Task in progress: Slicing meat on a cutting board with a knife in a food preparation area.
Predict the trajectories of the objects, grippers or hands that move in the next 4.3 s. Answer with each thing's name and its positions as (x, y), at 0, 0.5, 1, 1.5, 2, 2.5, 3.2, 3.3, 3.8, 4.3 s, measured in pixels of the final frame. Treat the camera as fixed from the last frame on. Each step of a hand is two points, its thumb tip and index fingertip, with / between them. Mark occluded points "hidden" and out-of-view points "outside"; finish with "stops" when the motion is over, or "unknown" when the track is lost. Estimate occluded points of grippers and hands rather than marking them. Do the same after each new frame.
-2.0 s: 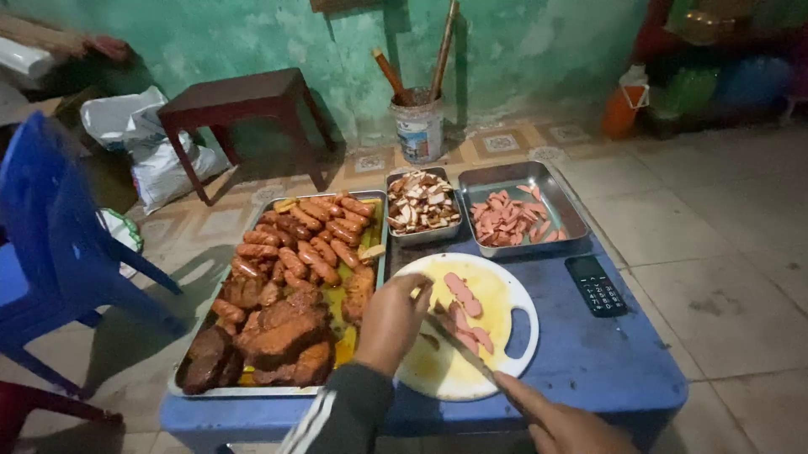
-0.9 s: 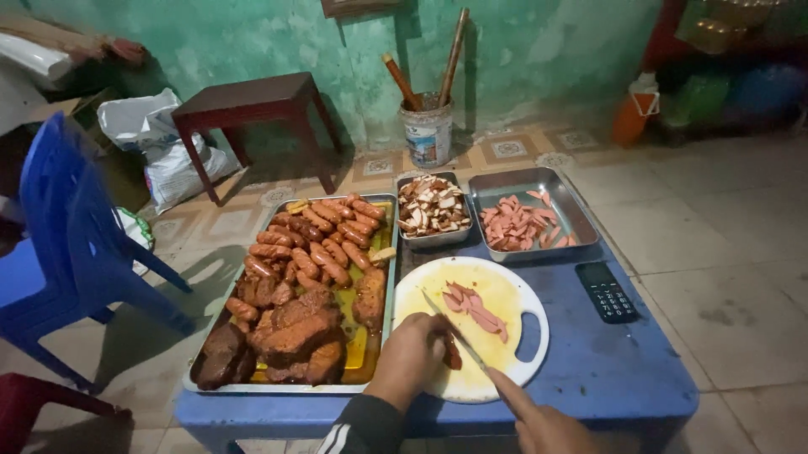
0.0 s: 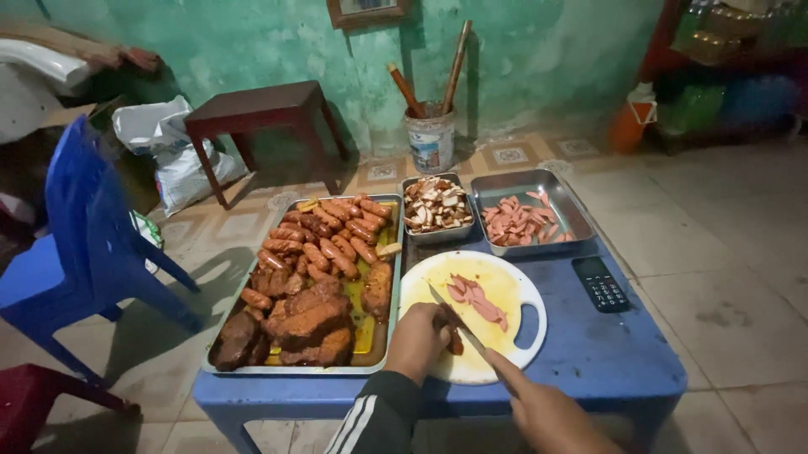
kitchen knife: (465, 329) (449, 320) (473, 331) (463, 325) (448, 319) (472, 342) (472, 341) (474, 333) (444, 319) (475, 346)
left hand: (441, 330)/(446, 328) (443, 335)/(448, 327) (447, 329)/(444, 329) (449, 332)/(446, 328) (446, 335)/(448, 330) (458, 345)/(450, 336) (457, 345)/(452, 342) (453, 347)/(453, 348) (454, 348)/(451, 344) (463, 347)/(457, 345)
right hand: (509, 396)/(484, 346) (500, 391)/(467, 339) (522, 409)/(498, 353) (510, 397)/(488, 342) (502, 386)/(471, 342) (531, 424)/(503, 365) (526, 421)/(503, 360) (521, 409)/(500, 352) (499, 389)/(471, 343) (533, 434)/(514, 363)

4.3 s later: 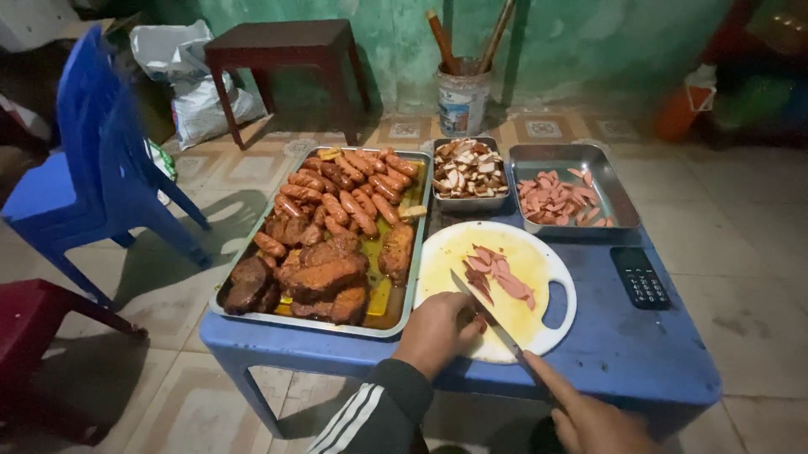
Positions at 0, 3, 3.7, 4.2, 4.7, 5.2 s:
kitchen knife: (494, 323) hidden (468, 327) (498, 294) (488, 309) (480, 300)
reddish-brown sausage: hidden hidden (357, 170) (474, 295) (475, 302) (473, 305)
left hand: (481, 322)/(475, 319) (337, 194)/(341, 189) (362, 176)/(355, 170) (472, 306)/(480, 291) (478, 309)/(469, 296) (473, 312)/(468, 299)

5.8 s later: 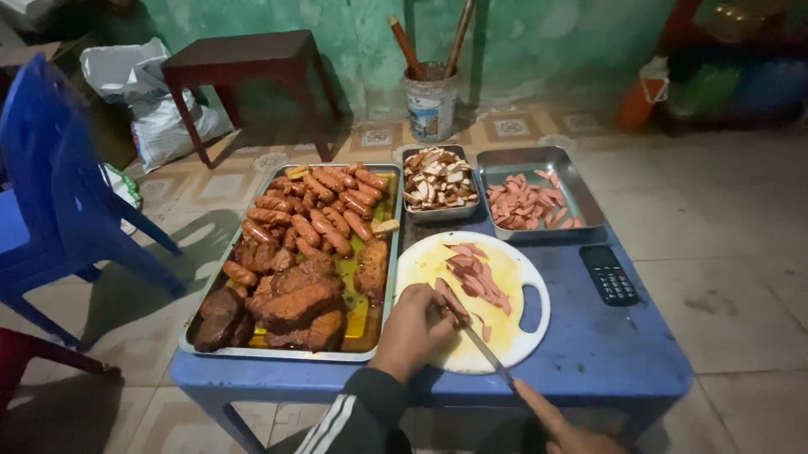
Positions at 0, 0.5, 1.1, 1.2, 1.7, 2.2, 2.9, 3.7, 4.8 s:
kitchen knife: (484, 347) (494, 337) (476, 327) (471, 331) (457, 317) (469, 329) (468, 328) (468, 326) (455, 322)
reddish-brown sausage: (452, 315) (442, 315) (445, 317) (446, 320) (446, 327) stops
left hand: (455, 318)/(444, 310) (435, 283)/(423, 270) (435, 331)/(448, 310) (438, 319)/(447, 303) (437, 321)/(446, 318) (441, 322)/(448, 316) (441, 321)/(444, 314) (443, 323)/(445, 313) (441, 323)/(440, 320)
right hand: (523, 449)/(522, 374) (539, 418)/(524, 356) (506, 442)/(504, 355) outside/(501, 360) (508, 418)/(478, 346) (524, 427)/(494, 353) (530, 443)/(495, 354) (527, 430)/(491, 350) (518, 405)/(479, 345)

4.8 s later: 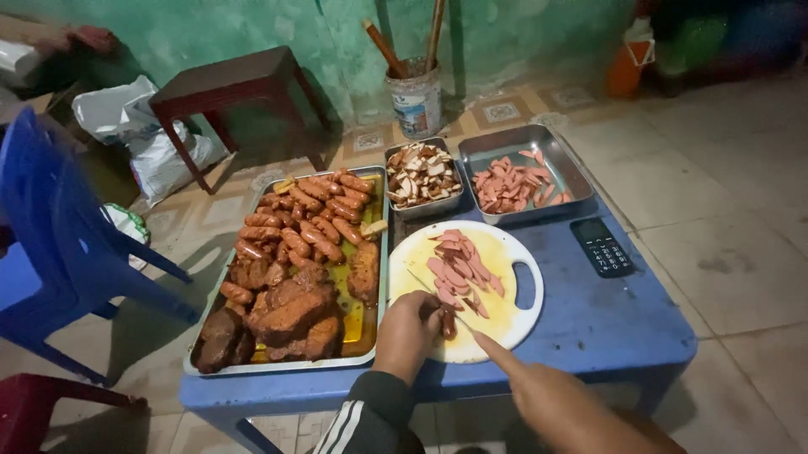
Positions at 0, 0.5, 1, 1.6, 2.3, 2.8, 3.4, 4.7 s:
kitchen knife: (449, 310) (449, 308) (466, 311) (458, 321) (435, 305) (455, 318) (456, 302) (430, 299)
left hand: (438, 314)/(437, 311) (444, 319)/(443, 316) (447, 323)/(447, 324) (454, 322)/(443, 320) (450, 327)/(445, 326) (449, 324)/(446, 318) (448, 326)/(445, 324) (448, 329)/(444, 325)
right hand: (519, 385)/(476, 330) (512, 382)/(474, 329) (521, 386)/(493, 326) (515, 390)/(484, 333) (498, 377)/(465, 327) (513, 390)/(480, 331) (513, 377)/(481, 321) (494, 378)/(461, 322)

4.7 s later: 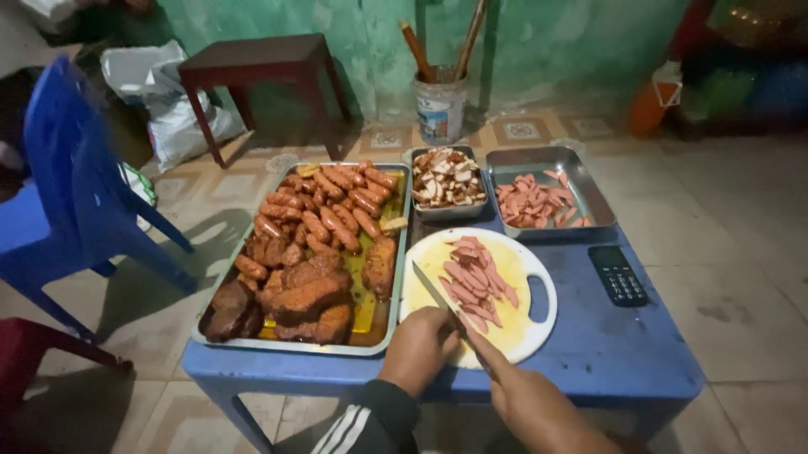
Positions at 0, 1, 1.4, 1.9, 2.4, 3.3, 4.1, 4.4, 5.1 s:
kitchen knife: (443, 303) (513, 281) (474, 324) (485, 299) (458, 303) (459, 311) (470, 327) (470, 326) (482, 330)
reddish-brown sausage: hidden (464, 277) (402, 254) (444, 312) (444, 319) stops
left hand: (456, 335)/(452, 330) (443, 270)/(452, 261) (392, 244)/(393, 238) (440, 283)/(440, 266) (445, 308)/(446, 301) (445, 308)/(448, 307) (442, 308)/(444, 314) (445, 313)/(447, 311) (449, 315)/(445, 314)
right hand: (498, 389)/(471, 329) (546, 347)/(545, 297) (529, 393)/(509, 338) (521, 358)/(506, 313) (504, 381)/(480, 325) (505, 392)/(481, 333) (514, 421)/(496, 349) (517, 425)/(504, 348) (526, 433)/(514, 353)

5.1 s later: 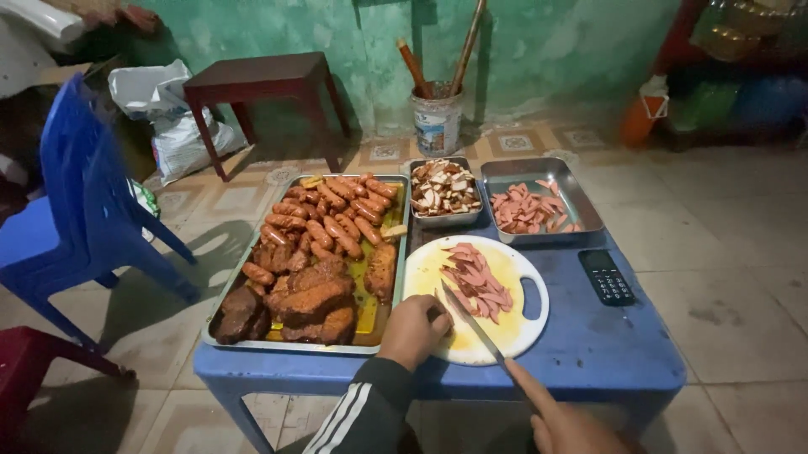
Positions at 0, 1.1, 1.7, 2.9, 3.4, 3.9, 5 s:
kitchen knife: (478, 329) (467, 336) (467, 331) (460, 330) (470, 345) (482, 311) (471, 296)
left hand: (447, 316)/(444, 315) (444, 323)/(443, 323) (446, 330)/(446, 323) (446, 324)/(442, 323) (443, 325)/(440, 325) (449, 294)/(448, 299) (300, 194)/(303, 196)
right hand: (521, 425)/(509, 350) (506, 435)/(495, 357) (502, 436)/(499, 354) (505, 422)/(490, 351) (520, 443)/(508, 368) (475, 353)/(470, 330) (480, 289)/(473, 291)

